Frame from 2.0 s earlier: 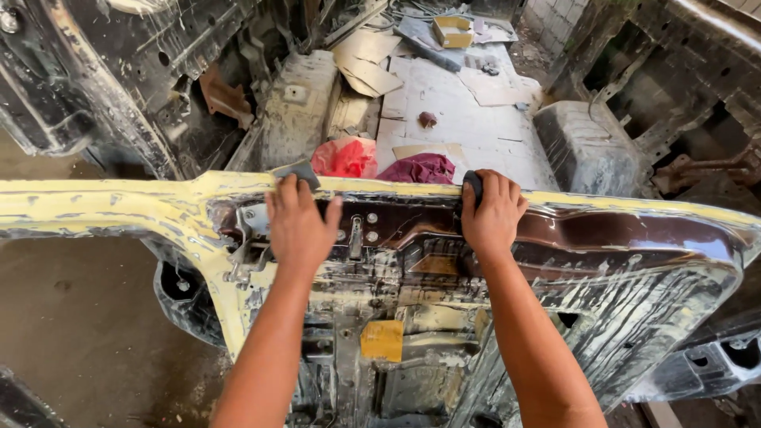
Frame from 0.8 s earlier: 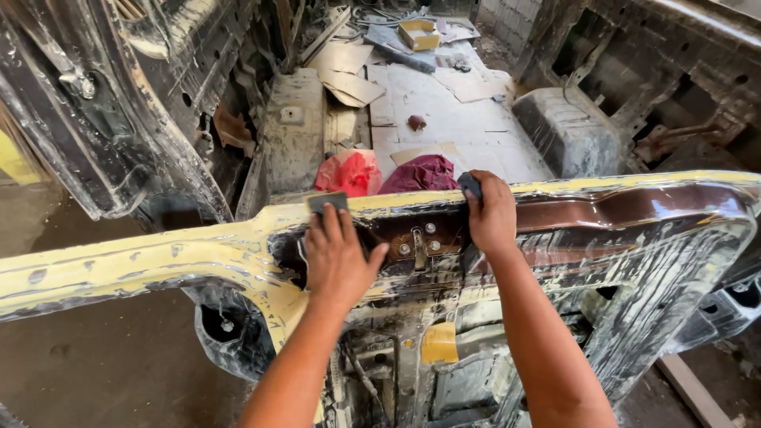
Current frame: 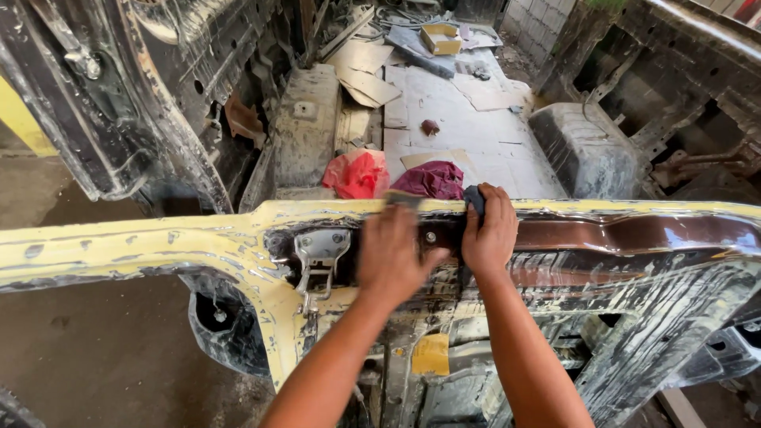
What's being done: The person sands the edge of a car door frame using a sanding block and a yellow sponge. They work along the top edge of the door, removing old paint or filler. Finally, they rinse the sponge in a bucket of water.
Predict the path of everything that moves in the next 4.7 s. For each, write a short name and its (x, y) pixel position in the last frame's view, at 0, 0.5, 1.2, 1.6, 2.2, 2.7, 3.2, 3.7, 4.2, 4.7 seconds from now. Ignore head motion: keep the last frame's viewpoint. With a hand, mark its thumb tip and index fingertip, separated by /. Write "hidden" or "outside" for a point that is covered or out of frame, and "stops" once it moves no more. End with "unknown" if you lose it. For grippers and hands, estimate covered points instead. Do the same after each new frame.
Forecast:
gray sandpaper sanding block: (402, 201) (390, 204) (396, 200) (342, 202) (408, 223) (376, 213) (370, 203) (356, 201) (302, 212) (296, 212)
dark blue-gray rag: (473, 197) (474, 200) (474, 201) (480, 198) (480, 202) (480, 204) (479, 203) (474, 202) (355, 212) (323, 213)
left hand: (447, 251)/(404, 211) (437, 249)/(396, 213) (445, 245)/(406, 210) (401, 237)/(357, 212) (446, 273)/(411, 231) (423, 253)/(383, 219) (432, 244)/(391, 214) (391, 246)/(367, 214) (333, 255)/(306, 224) (320, 263)/(306, 227)
right hand: (472, 207)/(481, 190) (472, 208)/(482, 189) (475, 207)/(484, 188) (477, 205)/(487, 188) (478, 209)/(487, 189) (480, 209)/(489, 190) (479, 210)/(487, 190) (469, 211)/(480, 190) (376, 219)/(356, 197) (349, 219)/(329, 196)

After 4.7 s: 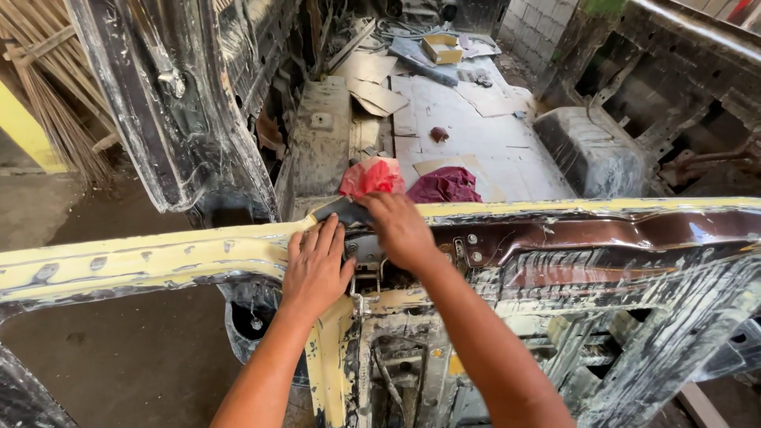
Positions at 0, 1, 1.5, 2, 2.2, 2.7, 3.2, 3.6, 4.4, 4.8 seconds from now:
gray sandpaper sanding block: (329, 212) (460, 200) (439, 201) (332, 214) (324, 214) (400, 206) (427, 198) (400, 195) (419, 212) (390, 207)
dark blue-gray rag: (356, 213) (491, 198) (481, 202) (407, 203) (344, 213) (495, 200) (500, 199) stops
left hand: (352, 261)/(338, 226) (457, 256)/(452, 214) (447, 265)/(432, 212) (350, 270)/(324, 225) (347, 269)/(320, 229) (402, 258)/(396, 215) (446, 260)/(426, 200) (433, 264)/(408, 201) (445, 268)/(414, 219) (437, 251)/(393, 209)
right hand: (380, 218)/(362, 196) (493, 200)/(506, 184) (480, 205)/(490, 188) (414, 220)/(405, 200) (364, 221)/(351, 197) (496, 204)/(502, 186) (501, 204)/(509, 186) (506, 204)/(518, 186) (500, 206)/(509, 187) (502, 206)/(511, 189)

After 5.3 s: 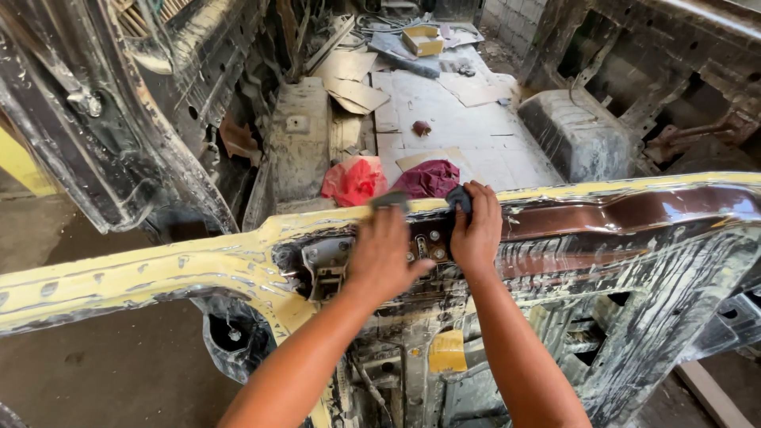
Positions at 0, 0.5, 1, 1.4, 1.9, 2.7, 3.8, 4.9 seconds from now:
gray sandpaper sanding block: (389, 202) (370, 200) (349, 215) (344, 213) (437, 201) (384, 202) (460, 193) (533, 183)
dark blue-gray rag: (459, 199) (462, 198) (464, 195) (295, 212) (291, 207) (314, 211) (342, 203) (420, 190)
left hand: (433, 260)/(393, 210) (428, 260)/(379, 222) (393, 270)/(363, 216) (301, 216)/(310, 210) (312, 216)/(297, 213) (334, 230)/(308, 211) (353, 223)/(332, 199) (429, 203)/(411, 186)
right hand: (460, 205)/(467, 185) (464, 203)/(471, 183) (460, 196)/(472, 180) (312, 250)/(307, 209) (381, 232)/(417, 187) (349, 261)/(365, 202) (432, 238)/(453, 188) (493, 205)/(530, 176)

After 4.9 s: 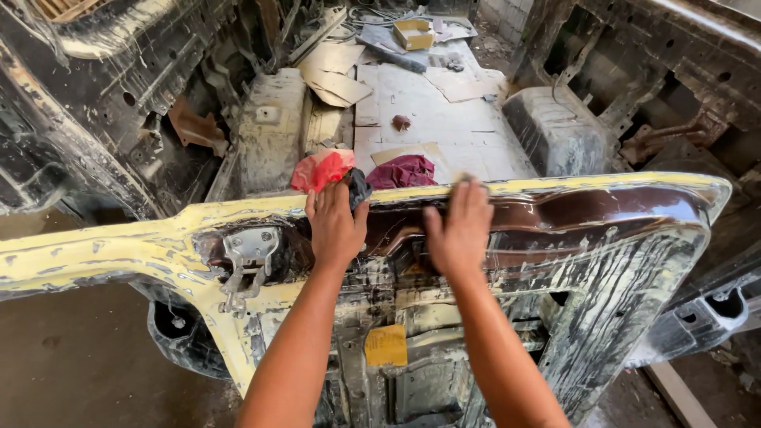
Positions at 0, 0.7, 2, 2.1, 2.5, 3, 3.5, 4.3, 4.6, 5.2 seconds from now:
gray sandpaper sanding block: (468, 183) (384, 200) (379, 191) (387, 191) (376, 192) (400, 195) (514, 183) (569, 177) (450, 186) (427, 186)
dark blue-gray rag: (356, 188) (348, 182) (335, 184) (338, 183) (341, 185) (346, 190) (487, 188) (406, 186) (403, 185) (389, 182)
left hand: (365, 201)/(346, 184) (359, 196)/(344, 188) (348, 197)/(331, 184) (350, 198)/(332, 184) (352, 205)/(334, 185) (357, 210)/(339, 186) (481, 213)/(479, 176) (410, 200)/(393, 178) (409, 199)/(393, 178) (396, 194)/(379, 178)
right hand: (428, 205)/(466, 176) (359, 248)/(366, 204) (365, 231)/(397, 181) (368, 240)/(383, 196) (361, 239)/(388, 190) (387, 244)/(408, 194) (489, 218)/(517, 187) (520, 215)/(545, 182) (436, 232)/(455, 191) (416, 236)/(422, 197)

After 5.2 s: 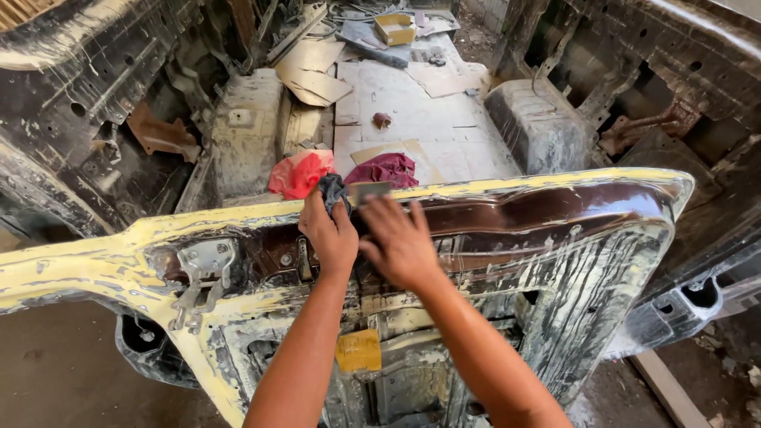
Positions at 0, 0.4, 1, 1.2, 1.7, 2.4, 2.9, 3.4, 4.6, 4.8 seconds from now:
gray sandpaper sanding block: (371, 193) (361, 193) (361, 197) (458, 186) (444, 185) (430, 186) (466, 188) (494, 194) (362, 200) (434, 188)
dark blue-gray rag: (333, 190) (330, 192) (329, 192) (333, 194) (330, 191) (330, 194) (330, 194) (389, 198) (334, 201) (335, 199)
left hand: (340, 202)/(323, 186) (338, 202)/(323, 187) (334, 201)/(322, 187) (338, 202)/(326, 187) (337, 202)/(320, 186) (337, 203)/(321, 186) (337, 204)/(323, 188) (390, 208)/(374, 179) (337, 221)/(322, 184) (337, 218)/(322, 183)
right hand: (361, 243)/(367, 204) (359, 237)/(369, 196) (351, 250)/(355, 216) (418, 225)/(436, 193) (416, 223)/(437, 193) (397, 227)/(420, 195) (430, 224)/(457, 195) (465, 224)/(483, 200) (345, 247)/(354, 211) (413, 223)/(428, 195)

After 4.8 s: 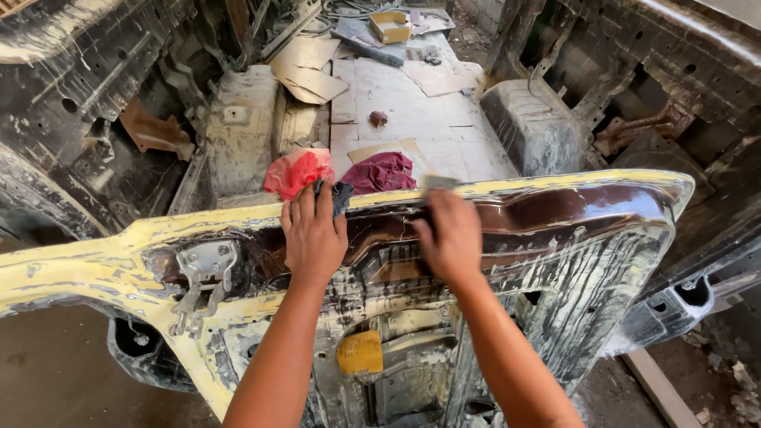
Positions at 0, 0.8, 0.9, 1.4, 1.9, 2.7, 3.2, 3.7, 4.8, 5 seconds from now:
gray sandpaper sanding block: (440, 184) (380, 194) (370, 198) (367, 195) (386, 193) (458, 188) (466, 189) (477, 179) (435, 190) (507, 188)
dark blue-gray rag: (339, 195) (338, 196) (338, 197) (334, 194) (335, 194) (350, 194) (431, 188) (392, 191) stops
left hand: (341, 214)/(326, 178) (339, 217)/(324, 176) (339, 217)/(326, 178) (337, 216)/(324, 177) (338, 216)/(322, 179) (352, 210)/(337, 179) (427, 199)/(418, 168) (393, 207)/(386, 175) stops
right hand: (418, 220)/(434, 191) (367, 230)/(384, 198) (354, 245)/(365, 209) (352, 239)/(364, 203) (362, 238)/(379, 201) (441, 225)/(453, 194) (440, 229)/(457, 196) (429, 220)/(460, 184) (419, 232)/(441, 194) (482, 222)/(498, 195)

